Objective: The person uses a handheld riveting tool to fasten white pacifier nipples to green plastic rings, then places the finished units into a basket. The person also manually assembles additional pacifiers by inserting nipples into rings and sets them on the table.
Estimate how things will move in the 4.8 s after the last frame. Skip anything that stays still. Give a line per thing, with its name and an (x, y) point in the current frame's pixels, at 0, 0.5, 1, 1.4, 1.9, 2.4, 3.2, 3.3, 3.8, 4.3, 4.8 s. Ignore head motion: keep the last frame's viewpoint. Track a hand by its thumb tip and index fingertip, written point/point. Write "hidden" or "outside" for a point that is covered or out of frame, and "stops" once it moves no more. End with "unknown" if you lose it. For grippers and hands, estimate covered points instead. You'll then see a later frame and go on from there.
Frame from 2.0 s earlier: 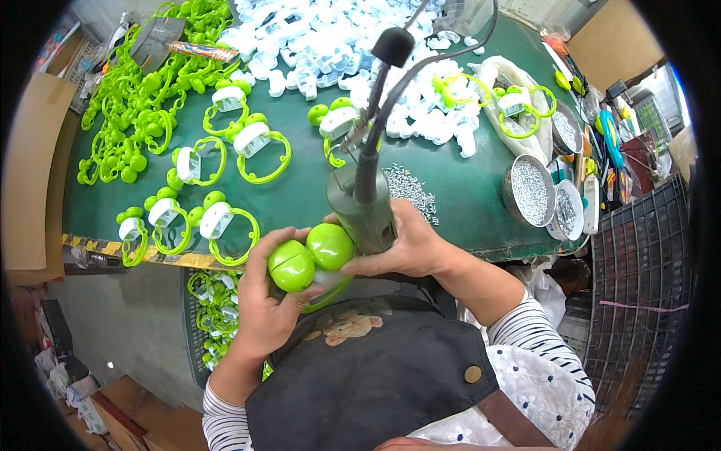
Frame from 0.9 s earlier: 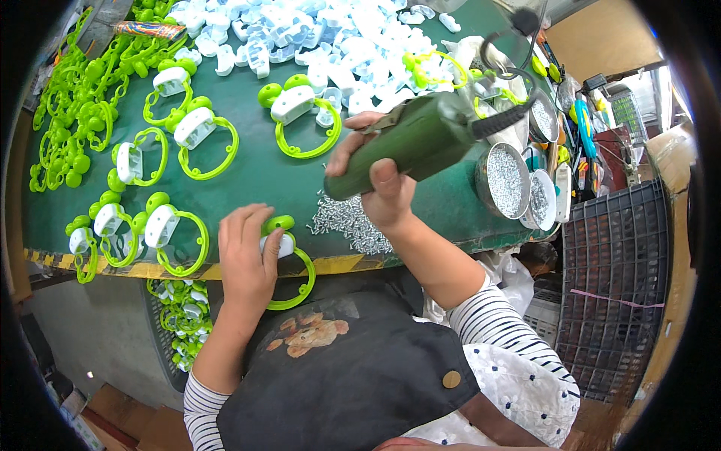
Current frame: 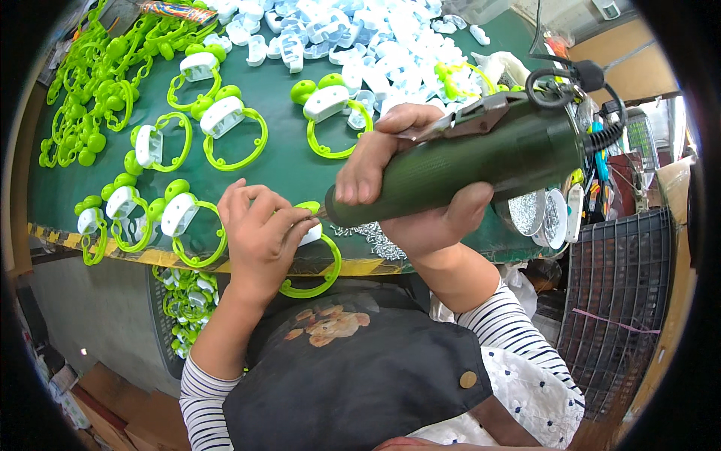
dark green electric screwdriver: (462, 160) (371, 181) (400, 188) (368, 225) (391, 169) (430, 143) (302, 208) (292, 219) (411, 135) (408, 172) (468, 178)
green ring toy with white body: (306, 248) (307, 251) (306, 250) (307, 257) (305, 248) (302, 252) (308, 253) (305, 257) (287, 261) hidden hidden
green ring toy with white body: (189, 223) (189, 223) (189, 223) (189, 223) (189, 223) (189, 223) (189, 223) (189, 223) (189, 223) (201, 224) (298, 242)
left hand: (307, 222)/(303, 213) (301, 234)/(293, 223) (301, 231)/(297, 218) (298, 244)/(295, 226) (302, 251)/(284, 227) (308, 232)/(291, 203) (282, 231)/(270, 222) (281, 233)/(272, 217) (261, 243)/(246, 224) (184, 214)/(181, 199) (298, 234)/(295, 214)
right hand: (510, 195)/(371, 115) (301, 264)/(276, 177) (441, 269)/(298, 152) (326, 314)/(267, 216) (441, 208)/(291, 151) (528, 185)/(353, 100) (285, 312)/(229, 193) (258, 287)/(228, 210) (522, 162)/(344, 81) (429, 213)/(341, 154) (545, 230)/(405, 122)

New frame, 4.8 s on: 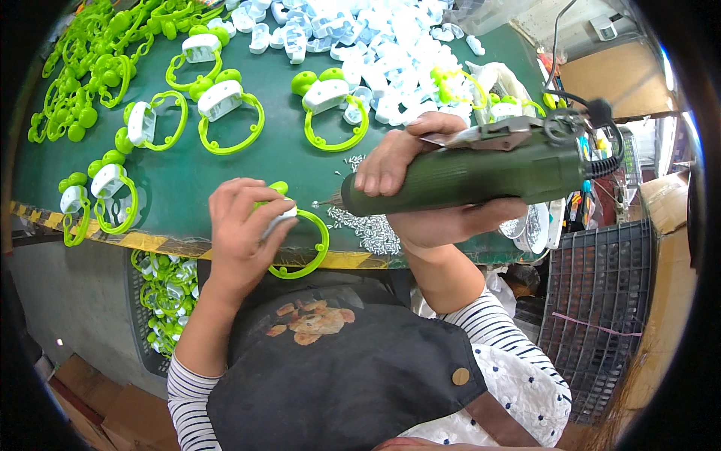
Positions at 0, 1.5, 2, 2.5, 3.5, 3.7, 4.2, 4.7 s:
dark green electric screwdriver: (467, 171) (348, 235) (413, 195) (366, 210) (393, 162) (373, 152) (314, 160) (340, 157)
left hand: (288, 224)/(287, 203) (275, 233)/(264, 222) (273, 229)/(263, 221) (270, 242)/(257, 236) (269, 210)/(262, 199) (258, 208)/(247, 194) (269, 207)/(258, 186) (253, 211)/(239, 180)
right hand: (536, 224)/(412, 115) (270, 275)/(254, 204) (488, 274)/(322, 138) (393, 309)/(260, 174) (460, 264)/(276, 132) (401, 249)/(263, 128) (296, 214)/(243, 142) (447, 262)/(239, 125)

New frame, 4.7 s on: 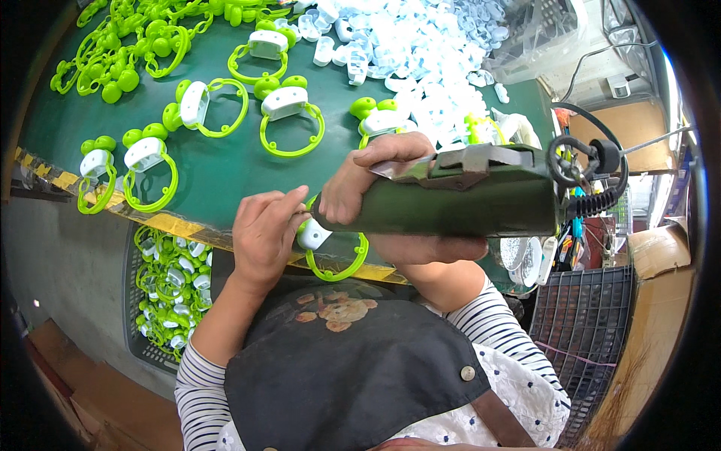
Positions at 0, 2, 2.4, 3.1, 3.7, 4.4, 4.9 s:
dark green electric screwdriver: (445, 197) (482, 182) (469, 167) (486, 201) (504, 208) (500, 213) (496, 227)
green ring toy with white body: (327, 239) (215, 277) hidden hidden hidden hidden hidden
green ring toy with white body: (148, 166) (148, 166) (148, 166) (276, 229) (344, 234) stops
left hand: (300, 216)/(302, 186) (203, 284)/(190, 275) (115, 234)/(109, 215) (246, 210)/(246, 186) (342, 225)/(348, 207) (340, 230)/(337, 219) (329, 231)/(333, 222)
right hand: (496, 277)/(359, 148) (542, 216)/(458, 133) (530, 192)/(437, 127) (515, 230)/(446, 164) (543, 247)/(479, 160) (544, 262)/(480, 164) (537, 282)/(468, 177)

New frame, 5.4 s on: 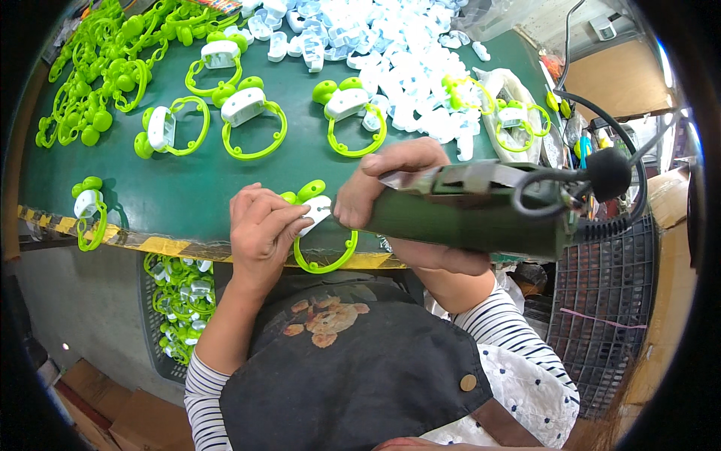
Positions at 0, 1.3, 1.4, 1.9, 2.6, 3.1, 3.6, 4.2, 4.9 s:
dark green electric screwdriver: (462, 211) (429, 218) (420, 221) (357, 251) (415, 173) (337, 203) (381, 138) (447, 163) (435, 178)
green ring toy with white body: (319, 225) (318, 223) (316, 223) (311, 235) (315, 234) (312, 236) (314, 235) (305, 235) (307, 234)
left hand: (311, 224)/(304, 212) (296, 226)/(298, 212) (290, 223)/(290, 208) (293, 221)/(292, 211) (292, 218)/(290, 198) (286, 219)/(281, 210) (285, 222)/(279, 200) (312, 220)/(310, 198) (315, 226)/(300, 185)
right hand: (489, 281)/(365, 154) (466, 292)/(330, 167) (441, 292)/(321, 173) (299, 256)/(278, 208) (483, 244)/(315, 133) (280, 248)/(257, 182) (421, 191)/(301, 123) (502, 206)/(374, 125) (478, 245)/(334, 133)

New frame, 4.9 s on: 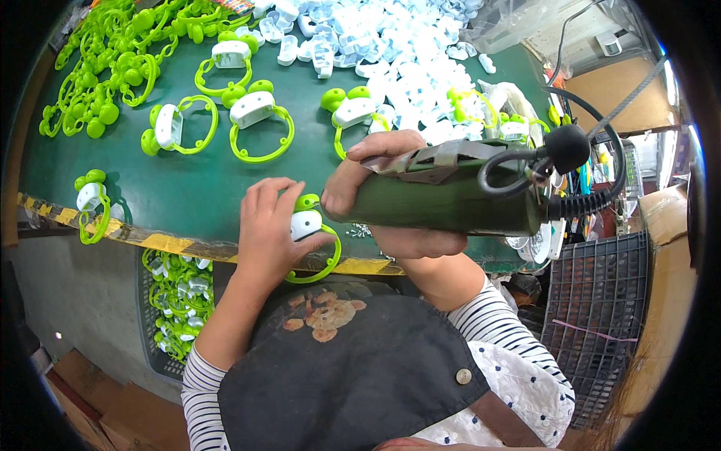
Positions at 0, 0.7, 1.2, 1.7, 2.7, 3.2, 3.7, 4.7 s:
dark green electric screwdriver: (439, 194) (361, 197) (446, 149) (433, 182) (457, 186) (447, 210) (359, 249) (410, 216)
green ring toy with white body: (257, 120) (257, 120) (257, 120) (287, 193) (309, 231) (306, 231) (307, 244) (307, 231)
left hand: (317, 230)/(305, 190) (315, 232)/(300, 202) (224, 155)/(228, 130) (285, 170)/(292, 158) (304, 225)/(305, 217) (292, 232)/(290, 220) (292, 232)/(289, 223) (305, 234)/(297, 196)
right hand: (476, 259)/(344, 143) (308, 230)/(291, 179) (498, 186)/(374, 117) (455, 216)/(373, 164) (523, 238)/(395, 138) (479, 275)/(338, 161) (297, 240)/(285, 200) (457, 290)/(310, 171)

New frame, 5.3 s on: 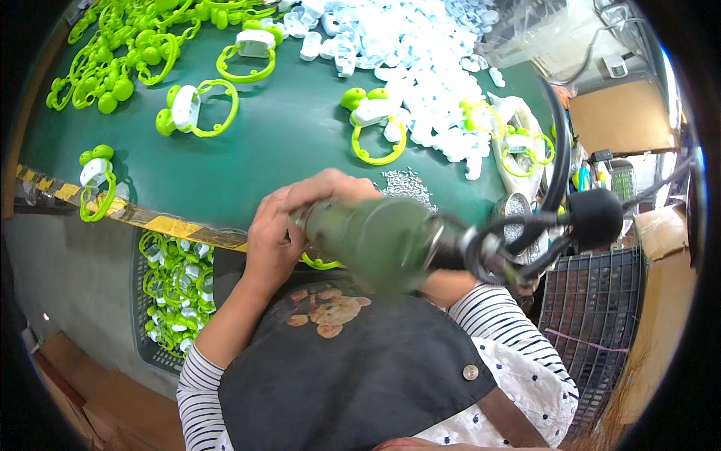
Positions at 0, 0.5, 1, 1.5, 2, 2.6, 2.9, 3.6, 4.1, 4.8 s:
dark green electric screwdriver: (366, 237) (464, 151) (493, 159) (486, 166) (489, 174) (447, 178) (397, 211) (451, 186) (360, 207) (469, 146)
green ring toy with white body: (318, 248) (325, 232) (329, 233) (329, 231) (330, 231) (326, 232) (326, 236) (327, 234) (320, 239) (210, 267)
left hand: (307, 227)/(309, 192) (332, 211)/(325, 188) (348, 202)/(349, 178) (340, 200)/(338, 194) (334, 202)/(335, 196) (319, 204)/(320, 192) (322, 215)/(319, 201) (313, 205)/(306, 189) (305, 210)/(300, 198) (194, 194)/(199, 183)
right hand: (319, 242)/(291, 193) (481, 177)/(422, 121) (534, 194)/(466, 115) (539, 201)/(456, 117) (541, 227)/(441, 125) (459, 232)/(365, 142) (345, 220)/(335, 176) (499, 253)/(361, 134) (298, 238)/(284, 177) (527, 174)/(415, 97)

